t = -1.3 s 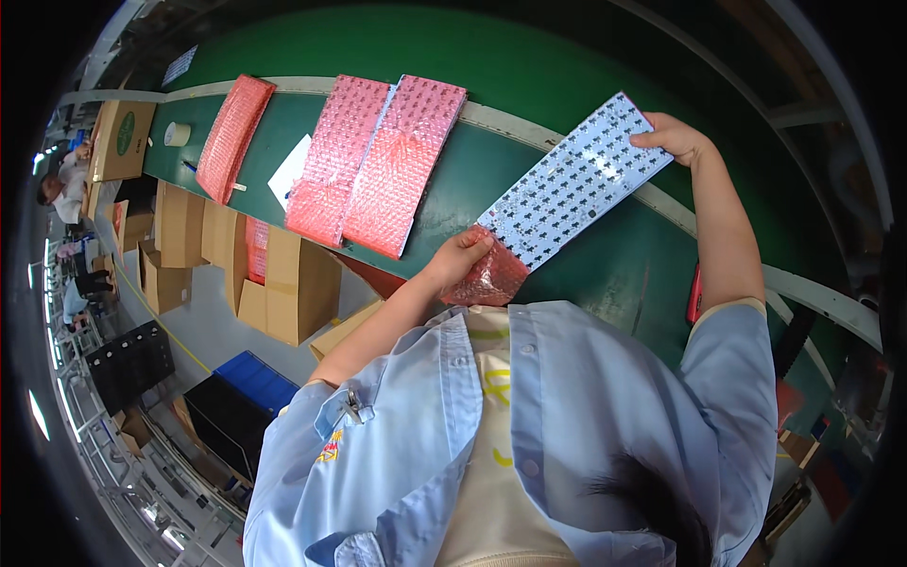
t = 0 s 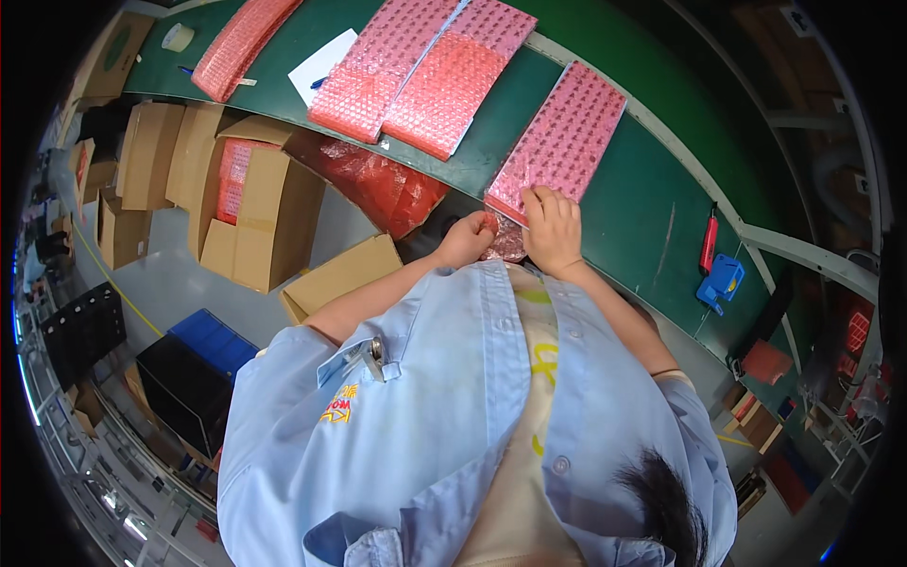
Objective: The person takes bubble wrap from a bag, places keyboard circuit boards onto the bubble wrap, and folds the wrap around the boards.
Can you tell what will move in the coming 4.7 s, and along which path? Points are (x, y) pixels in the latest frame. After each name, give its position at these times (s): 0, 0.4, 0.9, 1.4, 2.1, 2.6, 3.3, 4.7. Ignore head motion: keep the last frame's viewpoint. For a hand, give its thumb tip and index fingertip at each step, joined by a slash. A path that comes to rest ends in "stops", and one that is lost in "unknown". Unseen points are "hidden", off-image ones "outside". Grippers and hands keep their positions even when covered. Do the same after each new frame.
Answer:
stack of white keyboard circuit boards: (558, 142) (559, 137) (573, 92) (559, 112) (576, 107) (564, 97) (573, 102) (631, 173)
pink bubble wrap sheet: (547, 163) (544, 165) (539, 152) (514, 160) (552, 192) (569, 100) (583, 92) (648, 174)
left hand: (489, 233)/(495, 231) (478, 257)/(482, 257) (482, 219)/(491, 217) (453, 222)/(462, 217) (532, 160)/(543, 168) (574, 58)/(566, 53) (566, 109)/(563, 67) (617, 151)/(617, 82)
right hand: (531, 220)/(526, 191) (533, 207)/(526, 184) (547, 163)/(544, 130) (619, 254)/(625, 243) (553, 201)/(574, 157) (585, 100)/(587, 104) (616, 51)/(617, 55) (671, 196)/(661, 170)

